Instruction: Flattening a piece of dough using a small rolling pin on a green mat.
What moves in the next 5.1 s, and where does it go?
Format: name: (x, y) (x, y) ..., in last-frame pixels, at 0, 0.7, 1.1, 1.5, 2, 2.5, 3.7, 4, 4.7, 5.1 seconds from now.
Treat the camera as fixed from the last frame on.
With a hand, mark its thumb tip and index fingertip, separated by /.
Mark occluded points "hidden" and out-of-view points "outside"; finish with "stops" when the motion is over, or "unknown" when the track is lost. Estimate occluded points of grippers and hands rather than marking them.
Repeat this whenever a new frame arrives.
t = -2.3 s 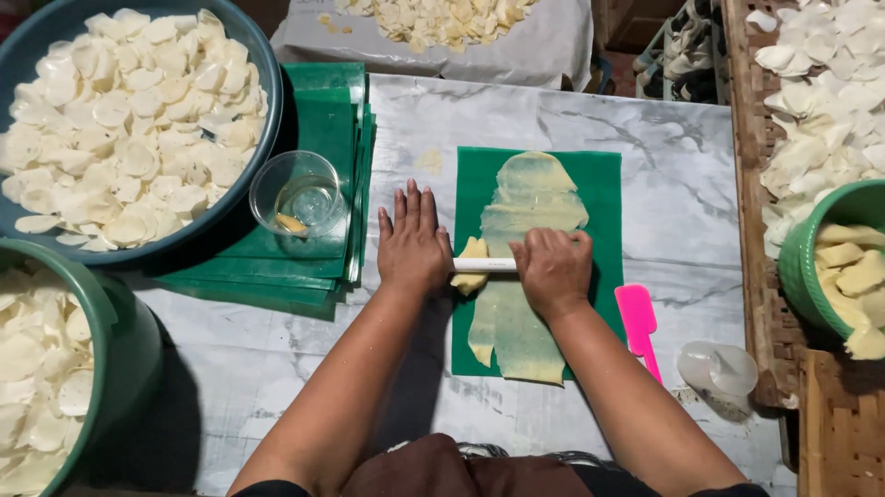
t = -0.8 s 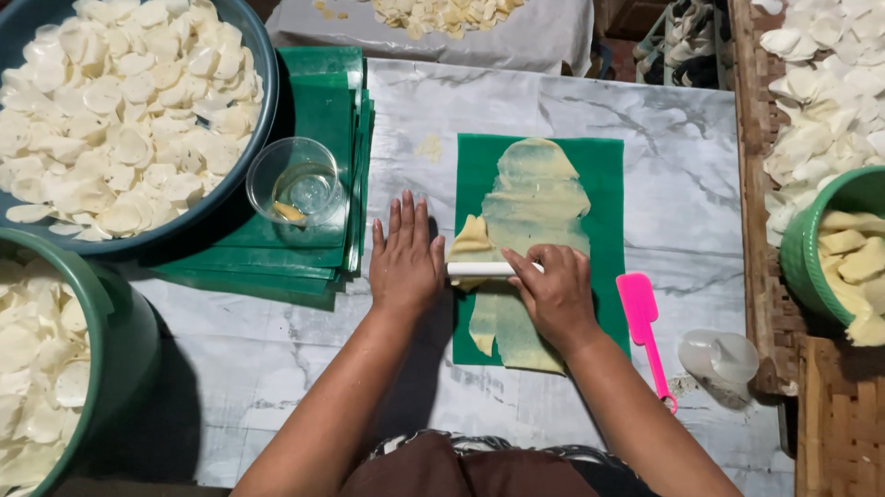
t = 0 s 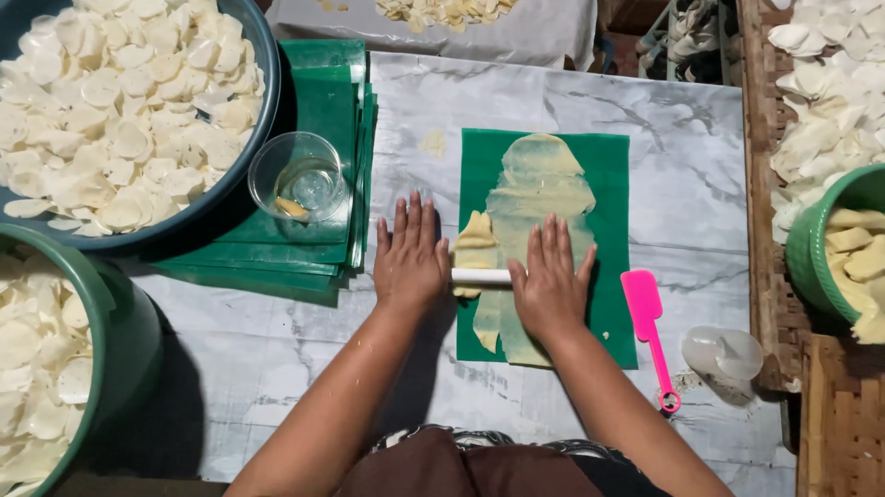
small white rolling pin: (498, 277) (498, 287) (499, 305) (500, 293) (499, 304) (497, 303) (533, 280) (507, 302) (500, 330) (496, 307)
left hand: (447, 239)/(429, 201) (443, 260)/(428, 221) (444, 296)/(430, 255) (445, 287)/(428, 246) (441, 290)/(428, 255) (446, 290)/(433, 250) (481, 309)/(483, 309) (397, 319)/(406, 289) (446, 319)/(430, 276) (451, 278)/(429, 238)
right hand: (511, 262)/(534, 229) (508, 280)/(536, 243) (514, 324)/(533, 279) (510, 314)/(536, 267) (526, 316)/(514, 295) (504, 316)/(528, 268) (579, 319)/(580, 298) (567, 331)/(565, 311) (513, 347)/(538, 303) (507, 305)/(521, 264)

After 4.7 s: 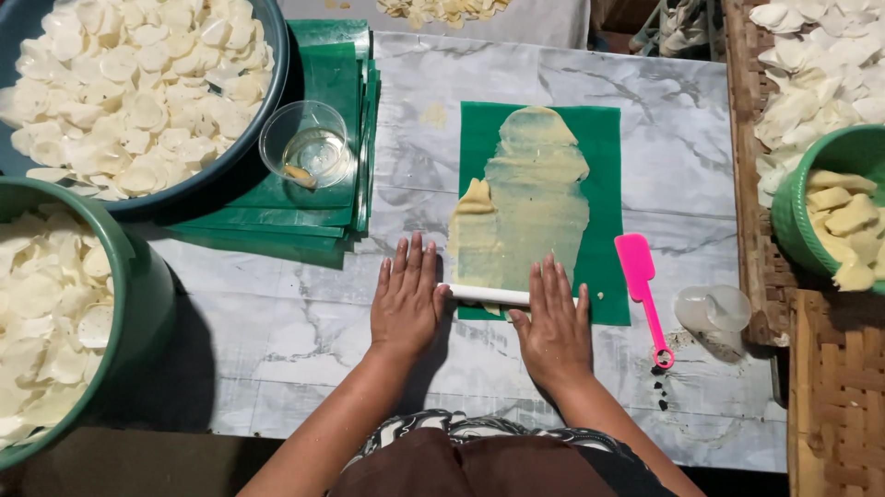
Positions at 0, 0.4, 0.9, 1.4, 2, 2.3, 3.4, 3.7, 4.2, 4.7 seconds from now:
small white rolling pin: (498, 295) (494, 275) (491, 287) (485, 283) (493, 274) (494, 274) (494, 315) (489, 300) (498, 322) (487, 270)
left hand: (446, 286)/(431, 246) (451, 245)/(430, 210) (441, 247)/(422, 213) (431, 253)/(406, 222) (438, 228)/(413, 195) (441, 228)/(418, 194) (435, 291)/(417, 254) (435, 263)/(416, 228) (434, 311)/(419, 271) (442, 205)/(421, 170)
right hand: (510, 311)/(534, 267) (505, 272)/(517, 234) (500, 288)/(512, 251) (492, 280)/(514, 235) (514, 248)/(527, 216) (507, 247)/(520, 213) (510, 324)/(527, 279) (506, 284)/(525, 243) (521, 329)/(521, 310) (496, 249)/(523, 210)

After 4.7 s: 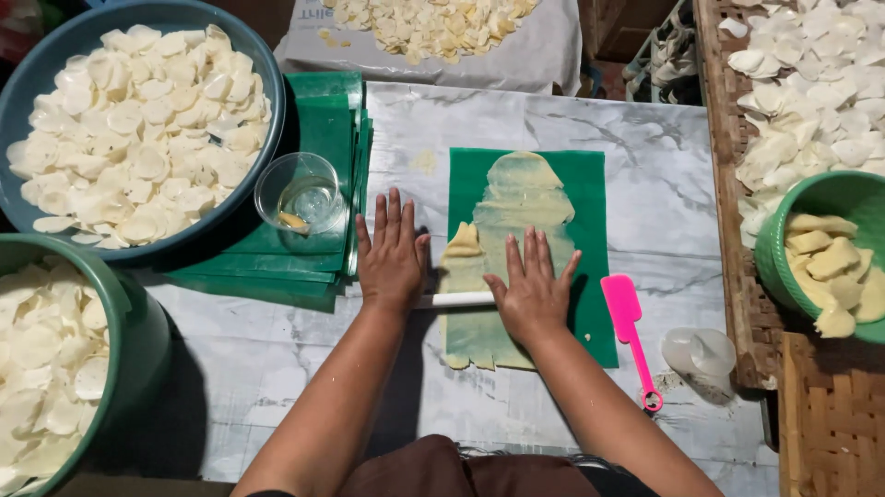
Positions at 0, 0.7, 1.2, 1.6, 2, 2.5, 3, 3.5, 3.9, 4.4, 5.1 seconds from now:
small white rolling pin: (476, 298) (487, 263) (494, 254) (492, 235) (494, 242) (492, 236) (485, 235) (482, 244) (485, 234) (482, 251) (483, 264)
left hand: (430, 235)/(409, 200) (433, 213)/(416, 183) (440, 205)/(425, 172) (435, 187)/(416, 157) (439, 193)/(423, 166) (439, 192)/(421, 164) (433, 180)/(412, 151) (431, 220)/(412, 189) (434, 201)/(415, 171) (427, 227)/(410, 198) (426, 257)/(410, 223)
right hand: (484, 276)/(510, 238) (484, 236)/(510, 200) (493, 266)/(505, 245) (494, 246)/(507, 231) (495, 246)/(504, 240) (492, 243)/(503, 235) (489, 194)/(514, 165) (488, 240)/(517, 203) (488, 218)/(507, 181) (488, 247)/(511, 210) (487, 277)/(515, 233)

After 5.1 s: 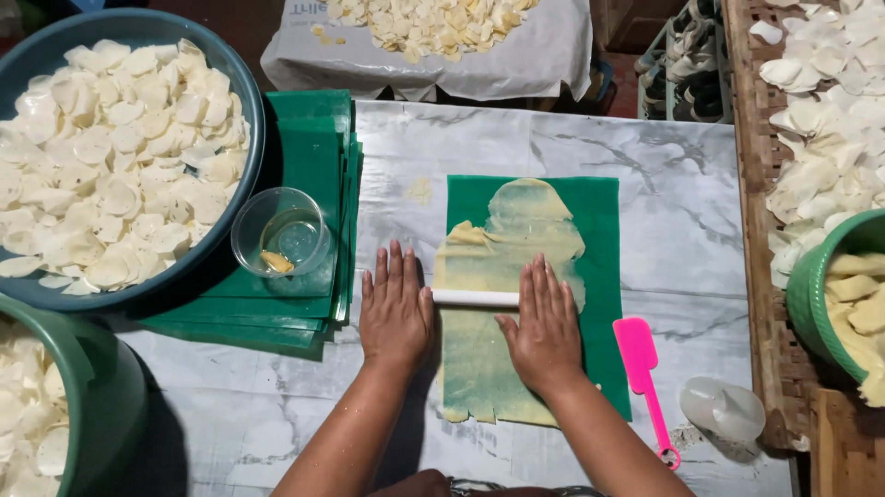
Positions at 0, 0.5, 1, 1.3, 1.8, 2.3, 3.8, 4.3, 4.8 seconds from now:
small white rolling pin: (489, 300) (497, 253) (491, 312) (491, 297) (492, 270) (489, 248) (494, 235) (493, 249) (491, 225)
left hand: (427, 291)/(409, 252) (431, 191)/(409, 157) (431, 317)/(411, 281) (435, 282)/(413, 247) (439, 222)/(411, 183) (436, 197)/(414, 165) (435, 203)/(417, 169) (435, 200)/(415, 171) (430, 191)/(411, 161)
right hand: (494, 314)/(525, 267) (493, 203)/(521, 161) (505, 338)/(521, 296) (493, 305)/(526, 262) (497, 245)/(523, 201) (482, 221)/(510, 179) (510, 245)/(500, 221) (500, 261)/(500, 241) (507, 232)/(502, 216)

